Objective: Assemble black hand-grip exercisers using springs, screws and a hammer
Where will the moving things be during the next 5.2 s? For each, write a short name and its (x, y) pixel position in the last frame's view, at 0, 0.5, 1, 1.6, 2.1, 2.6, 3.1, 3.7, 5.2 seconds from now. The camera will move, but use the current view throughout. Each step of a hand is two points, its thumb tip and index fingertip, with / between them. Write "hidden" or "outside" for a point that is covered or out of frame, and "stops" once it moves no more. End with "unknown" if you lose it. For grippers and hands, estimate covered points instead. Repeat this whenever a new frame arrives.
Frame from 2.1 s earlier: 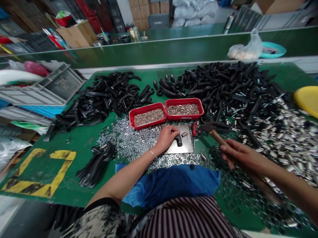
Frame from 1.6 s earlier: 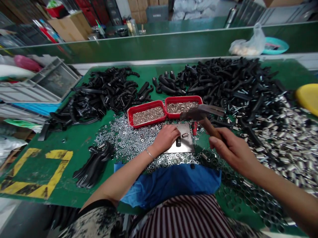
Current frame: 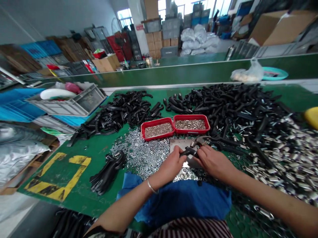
curved black grip handle: (188, 152) (192, 156) (200, 167) (196, 166) (193, 166) (195, 168) (195, 166) (195, 188) (184, 164)
black grip handle with hooked end: (155, 108) (155, 108) (158, 106) (181, 160) (181, 165) (182, 168) (186, 149) (194, 165) (175, 160)
left hand: (186, 157)/(184, 156) (191, 159)/(190, 154) (156, 108)/(156, 106) (177, 155)/(184, 152) (185, 146)/(185, 150) (189, 146)/(189, 153) (191, 149)/(188, 151) (196, 171)/(192, 164) (183, 123)/(183, 124)
right hand: (194, 157)/(199, 160) (198, 144)/(192, 150) (197, 150)/(193, 161) (199, 148)/(195, 154) (193, 147)/(197, 154) (194, 150)/(198, 155) (193, 149)/(197, 156) (194, 165)/(194, 171) (194, 134)/(195, 134)

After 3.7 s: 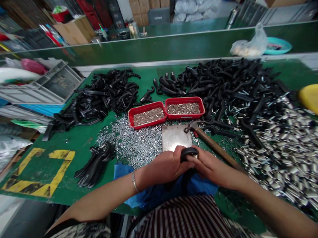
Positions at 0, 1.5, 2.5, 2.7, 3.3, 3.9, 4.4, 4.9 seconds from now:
wooden-handled claw hammer: (214, 145) (214, 145) (214, 145) (214, 145) (214, 145) (214, 145) (209, 135) (212, 137)
curved black grip handle: (188, 176) (176, 151) (174, 153) (174, 153) (183, 149) (176, 153) (177, 152) (184, 149)
black grip handle with hooked end: (187, 153) (168, 148) (175, 138) (176, 137) (181, 137) (178, 140) (184, 138) (183, 138)
left hand: (189, 160)/(185, 152) (176, 107)/(175, 109) (177, 138)/(177, 140) (178, 139)/(177, 141) (182, 148)/(181, 148) (188, 140)/(186, 141) (186, 133)/(183, 135) (187, 153)/(184, 143)
right hand: (187, 155)/(187, 160) (187, 119)/(189, 119) (185, 135)/(184, 137) (185, 135)/(185, 137) (190, 139)/(195, 139) (196, 146)/(196, 148) (209, 141)/(212, 139) (218, 154)/(212, 137)

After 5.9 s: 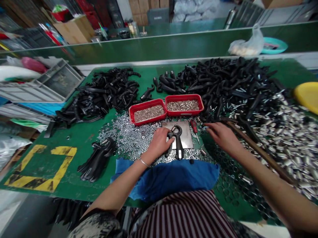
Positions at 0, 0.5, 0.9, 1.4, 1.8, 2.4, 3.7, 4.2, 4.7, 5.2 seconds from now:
black grip handle with hooked end: (179, 145) (178, 144) (177, 145) (177, 145) (178, 152) (177, 145) stops
red-handled screwdriver: (195, 128) (198, 115) (184, 122) (181, 123) (172, 132) (193, 123) hidden (192, 130) stops
left hand: (173, 138)/(171, 133) (174, 139)/(170, 133) (174, 138)/(170, 133) (173, 138)/(170, 133) (172, 138)/(169, 133) (163, 127)/(164, 125) (173, 132)/(171, 133) (171, 136)/(172, 135) (142, 114)/(142, 115) (143, 112)/(144, 111)
right hand: (207, 129)/(205, 126) (190, 118)/(193, 115) (181, 122)/(183, 120) (176, 125)/(179, 124) (168, 128)/(171, 125) (190, 125)/(196, 126) (153, 105)/(152, 106) (187, 133)/(190, 134) (177, 132)/(177, 134) (172, 134)/(173, 134)

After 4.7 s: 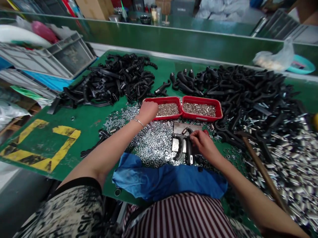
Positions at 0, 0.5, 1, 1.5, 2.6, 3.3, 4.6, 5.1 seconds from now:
wooden-handled claw hammer: (258, 163) (258, 163) (258, 163) (258, 163) (216, 140) (225, 147) (206, 140) (220, 147)
curved black grip handle: (180, 146) (180, 146) (180, 146) (180, 146) (180, 146) (180, 146) (182, 138) (76, 147)
black grip handle with hooked end: (189, 149) (189, 150) (190, 151) (189, 149) (189, 149) (190, 148) (190, 150) (91, 137)
left hand: (155, 109)/(155, 110) (157, 107)/(158, 106) (159, 107)/(159, 108) (164, 125)/(166, 125) (174, 130)/(175, 132) (190, 127)/(190, 128) (185, 147)/(179, 144) (92, 144)/(91, 141)
right hand: (191, 136)/(191, 138) (186, 137)/(186, 137) (186, 138)/(186, 140) (203, 138)/(201, 135) (210, 146)/(209, 150) (224, 147)/(217, 150) (210, 148)/(211, 149) unknown

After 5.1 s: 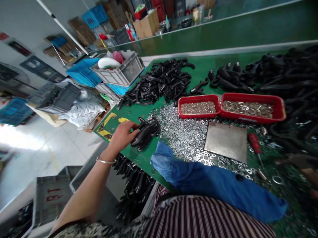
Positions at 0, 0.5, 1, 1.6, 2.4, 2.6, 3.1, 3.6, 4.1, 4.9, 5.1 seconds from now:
wooden-handled claw hammer: (274, 156) (304, 172) hidden hidden hidden hidden outside stops
black grip handle with hooked end: (141, 126) (141, 139) stops
curved black grip handle: hidden hidden hidden hidden hidden hidden hidden (220, 136) (235, 153) (236, 136) (235, 136)
spring with silver metal cap: hidden hidden hidden hidden (245, 147) (243, 137) (246, 139) (245, 140) (244, 144) (233, 117) (233, 117)
left hand: (141, 130)/(140, 129) (168, 127)/(171, 125) (178, 125)/(177, 127) (233, 139)/(230, 138) (239, 146)/(241, 146) (228, 142)/(231, 139) (169, 95)/(170, 93) (226, 138)/(225, 132) (253, 158)/(244, 155) (244, 122)/(243, 126) (242, 121)/(245, 125)

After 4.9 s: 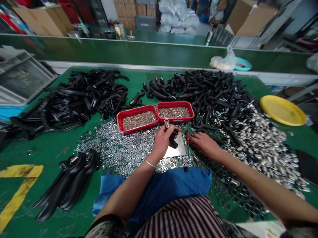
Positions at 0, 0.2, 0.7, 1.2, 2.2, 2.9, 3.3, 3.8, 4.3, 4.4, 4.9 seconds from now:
wooden-handled claw hammer: (232, 164) (232, 164) (232, 164) (232, 164) hidden hidden hidden hidden hidden (214, 149) (215, 151)
curved black grip handle: (173, 139) (173, 139) (176, 139) (180, 146) (172, 142) (175, 134) (175, 133) (174, 136) (173, 147) (167, 143) (167, 143)
spring with silver metal cap: (167, 124) (167, 124) (171, 129) (178, 134) (166, 125) (171, 126) (169, 125) (171, 128) (176, 136) stops
long silver screw: hidden hidden hidden hidden (184, 134) (178, 133) (178, 132) (177, 136) hidden hidden hidden
left hand: (174, 126)/(175, 129) (173, 126)/(176, 128) (177, 129)/(177, 131) (183, 134)/(183, 134) (173, 126)/(175, 129) (176, 128)/(175, 133) (174, 127)/(172, 133) (175, 128)/(175, 131) (178, 136)/(176, 134) (175, 124)/(176, 124) (167, 113)/(167, 113)
right hand: (192, 144)/(191, 144) (192, 145)/(190, 146) (184, 134)/(182, 135) (183, 139)/(183, 142) (191, 135)/(192, 131) (180, 135)/(181, 140) (175, 138)/(178, 142) (177, 138)/(178, 148) (194, 149)/(192, 149) (205, 151)/(202, 151) (216, 157)/(214, 154)

